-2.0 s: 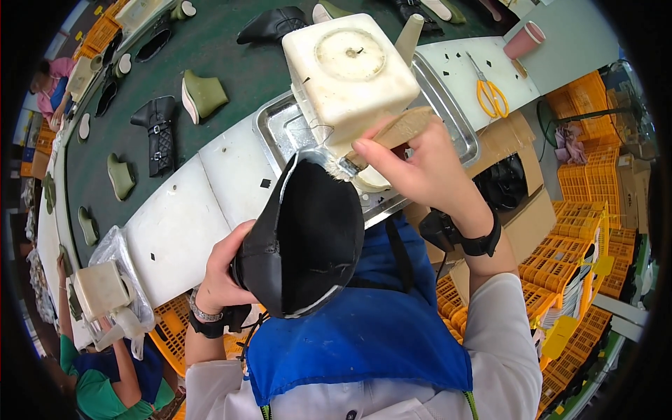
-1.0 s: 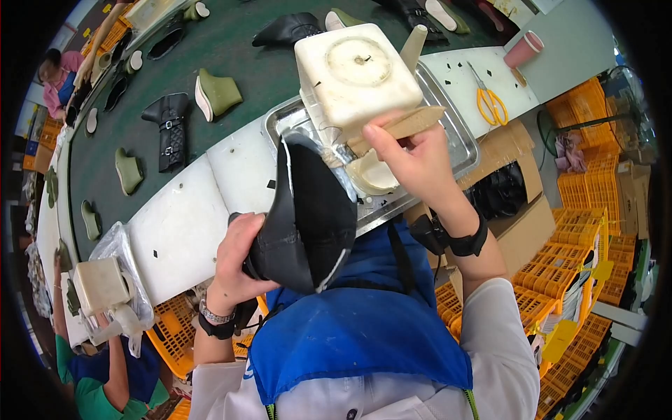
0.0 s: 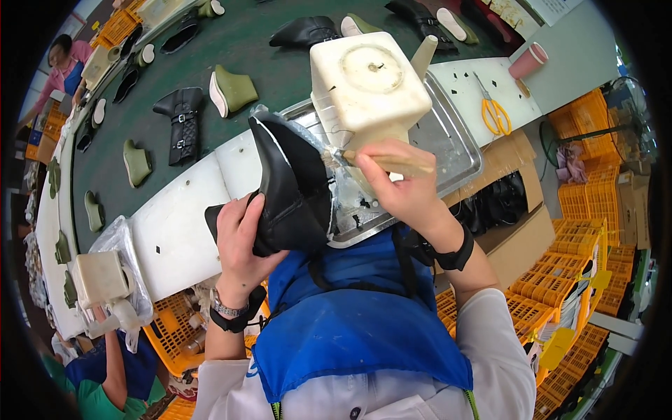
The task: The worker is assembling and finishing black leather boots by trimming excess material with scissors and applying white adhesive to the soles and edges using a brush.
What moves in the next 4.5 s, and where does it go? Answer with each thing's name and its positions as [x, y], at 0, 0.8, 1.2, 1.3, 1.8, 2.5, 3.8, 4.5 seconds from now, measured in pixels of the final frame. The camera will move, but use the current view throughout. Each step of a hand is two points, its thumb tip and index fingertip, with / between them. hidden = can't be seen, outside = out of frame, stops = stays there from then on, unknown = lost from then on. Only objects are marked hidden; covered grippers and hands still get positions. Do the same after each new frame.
black leather boot upper: [286, 189] [265, 172] [231, 166] [224, 166] [201, 173] [199, 214] [300, 258] [299, 257]
wooden glue brush: [378, 162] [364, 191] [365, 176] [359, 186] [393, 205] [383, 167] [353, 199] [352, 191]
left hand: [279, 241]/[257, 196] [258, 215]/[253, 200] [251, 218]/[197, 171] [249, 220]/[190, 171] [217, 231]/[171, 170] [168, 265]/[206, 204] [247, 240]/[292, 239] [236, 242]/[282, 239]
right hand: [362, 158]/[363, 155] [346, 200]/[343, 203] [360, 177]/[359, 176] [355, 191]/[355, 184] [383, 210]/[383, 205] [392, 151]/[379, 163] [339, 212]/[340, 204] [338, 203]/[336, 197]

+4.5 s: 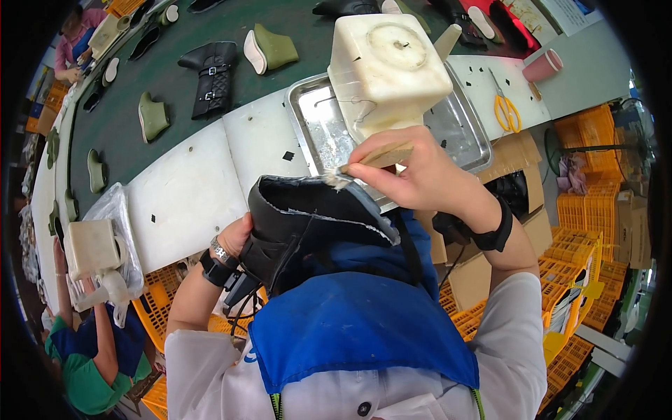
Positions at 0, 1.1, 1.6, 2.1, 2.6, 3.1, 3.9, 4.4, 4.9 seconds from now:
black leather boot upper: [310, 229] [246, 158] [176, 97] [112, 120] [126, 139] [144, 123] stops
wooden glue brush: [373, 162] [359, 175] [439, 145] [469, 152] [472, 127] [477, 182] [438, 146] [426, 132] [426, 132]
left hand: [239, 213]/[286, 214] [231, 175]/[214, 157] [188, 149]/[155, 115] [130, 119]/[105, 126] [127, 145]/[119, 136] [228, 192]/[234, 184] [348, 260]/[349, 256] [349, 256]/[349, 253] [363, 257]/[365, 245]
right hand: [357, 173]/[356, 167] [338, 185]/[332, 184] [430, 149]/[425, 141] [472, 152]/[468, 148] [486, 132]/[472, 130] [484, 170]/[483, 175] [427, 146]/[427, 142] [484, 199]/[479, 197] [455, 201]/[453, 211]

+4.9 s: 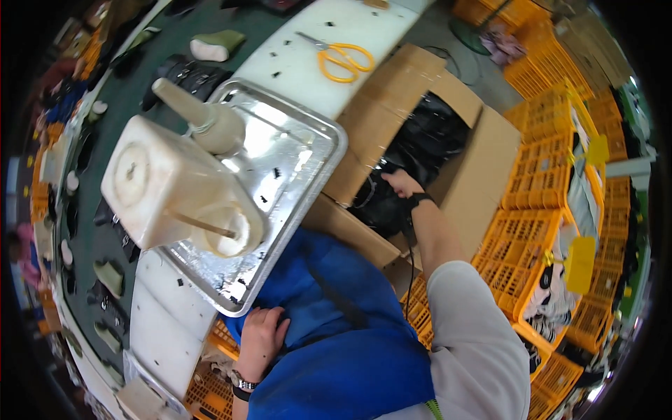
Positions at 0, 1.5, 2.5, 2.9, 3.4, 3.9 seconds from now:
bunch of black boot uppers: hidden [426, 128] [174, 350] [192, 352] [171, 344] [163, 349]
left hand: [285, 322]/[280, 312] [276, 324]/[270, 312] [233, 392]/[201, 353] [217, 373]/[214, 346] [200, 367]/[188, 352] [174, 383]/[163, 341]
right hand: [380, 174]/[388, 182] [438, 109]/[434, 119] [242, 372]/[205, 336] [242, 376]/[210, 356] [324, 105]/[314, 99] [357, 64]/[357, 47]

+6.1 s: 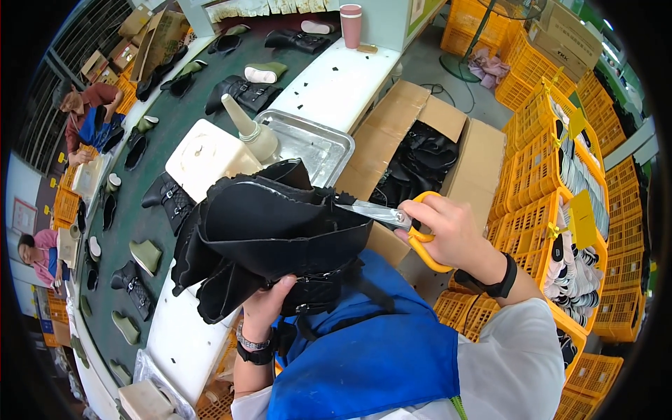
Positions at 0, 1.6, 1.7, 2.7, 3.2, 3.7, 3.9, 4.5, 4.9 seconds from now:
yellow-handled scissors: [410, 222] [405, 221] [405, 222] [397, 230] [395, 228] [421, 199] [371, 199] [373, 186] [421, 138]
bunch of black boot uppers: [271, 239] [272, 247] [272, 247] [268, 250] [271, 254] [271, 250] [278, 252] [277, 252] [268, 254]
left hand: [292, 279]/[278, 254] [293, 286]/[281, 265] [293, 286]/[281, 265] [292, 288]/[276, 267] [295, 291]/[281, 270] [294, 290]/[278, 268] [300, 290]/[284, 266] [301, 288]/[282, 263] [290, 287]/[272, 263]
right hand: [403, 232]/[405, 212] [411, 226]/[402, 207] [410, 227]/[401, 207] [400, 238]/[397, 223] [401, 234]/[393, 216] [396, 224]/[397, 186] [356, 236]/[355, 187] [362, 204]/[356, 173] [404, 154]/[407, 131]

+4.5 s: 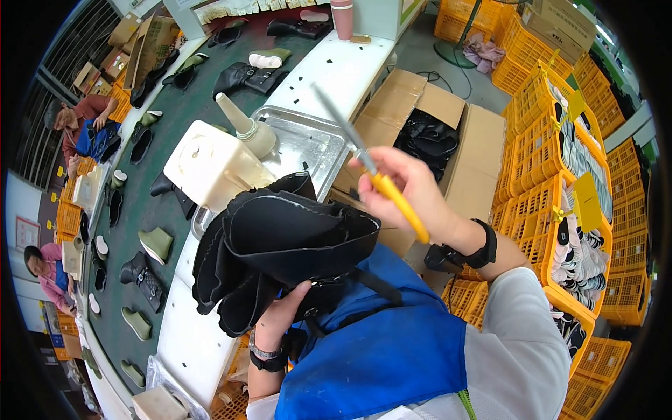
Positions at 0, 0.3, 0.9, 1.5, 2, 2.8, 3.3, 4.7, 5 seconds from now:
yellow-handled scissors: [376, 174] [421, 124] [275, 248] [267, 238] [278, 228] [328, 218] [335, 230] [324, 227] [326, 229]
bunch of black boot uppers: [281, 249] [273, 251] [240, 300] [205, 264] [213, 266] [224, 283] [232, 280] [236, 281] [238, 281]
black leather boot upper: hidden hidden hidden [237, 329] [179, 351] stops
left hand: [307, 284]/[287, 260] [296, 283]/[276, 261] [252, 340]/[249, 310] [256, 362]/[251, 351] [216, 338]/[180, 329] [255, 307]/[238, 285] [270, 306]/[254, 284] [272, 307]/[257, 285] [275, 307]/[261, 286]
right hand: [365, 194]/[357, 162] [405, 142]/[407, 118] [274, 302]/[256, 250] [256, 284]/[245, 217] [265, 285]/[257, 217] [330, 234]/[313, 209] [345, 231]/[324, 218] [334, 227]/[310, 217] [336, 232]/[314, 221]

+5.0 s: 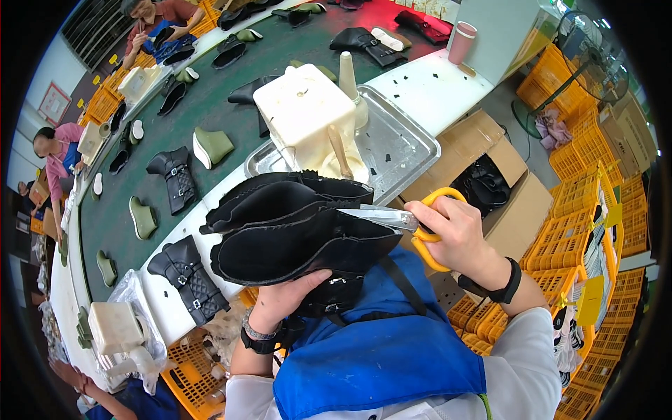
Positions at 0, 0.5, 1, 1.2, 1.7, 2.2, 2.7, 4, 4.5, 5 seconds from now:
yellow-handled scissors: [414, 222] [417, 225] [414, 222] [414, 225] [412, 226] [417, 226] [467, 190] [401, 210] [437, 185] [485, 136]
bunch of black boot uppers: [299, 233] [299, 237] [300, 238] [299, 237] [299, 237] [298, 235] [277, 244] [300, 256] [301, 257] [225, 249]
left hand: [327, 275]/[321, 248] [326, 274]/[319, 250] [325, 275]/[320, 250] [323, 273]/[319, 249] [325, 273]/[320, 248] [322, 272]/[317, 246] [295, 280]/[291, 258] [317, 299]/[315, 273] [317, 298]/[315, 278] [231, 264]/[226, 241]
right hand: [418, 228]/[410, 209] [419, 229]/[411, 210] [417, 228]/[407, 206] [418, 229]/[407, 209] [416, 233]/[406, 212] [420, 230]/[412, 211] [454, 196]/[459, 165] [408, 212]/[397, 197] [434, 194]/[432, 164] [476, 147]/[477, 124]

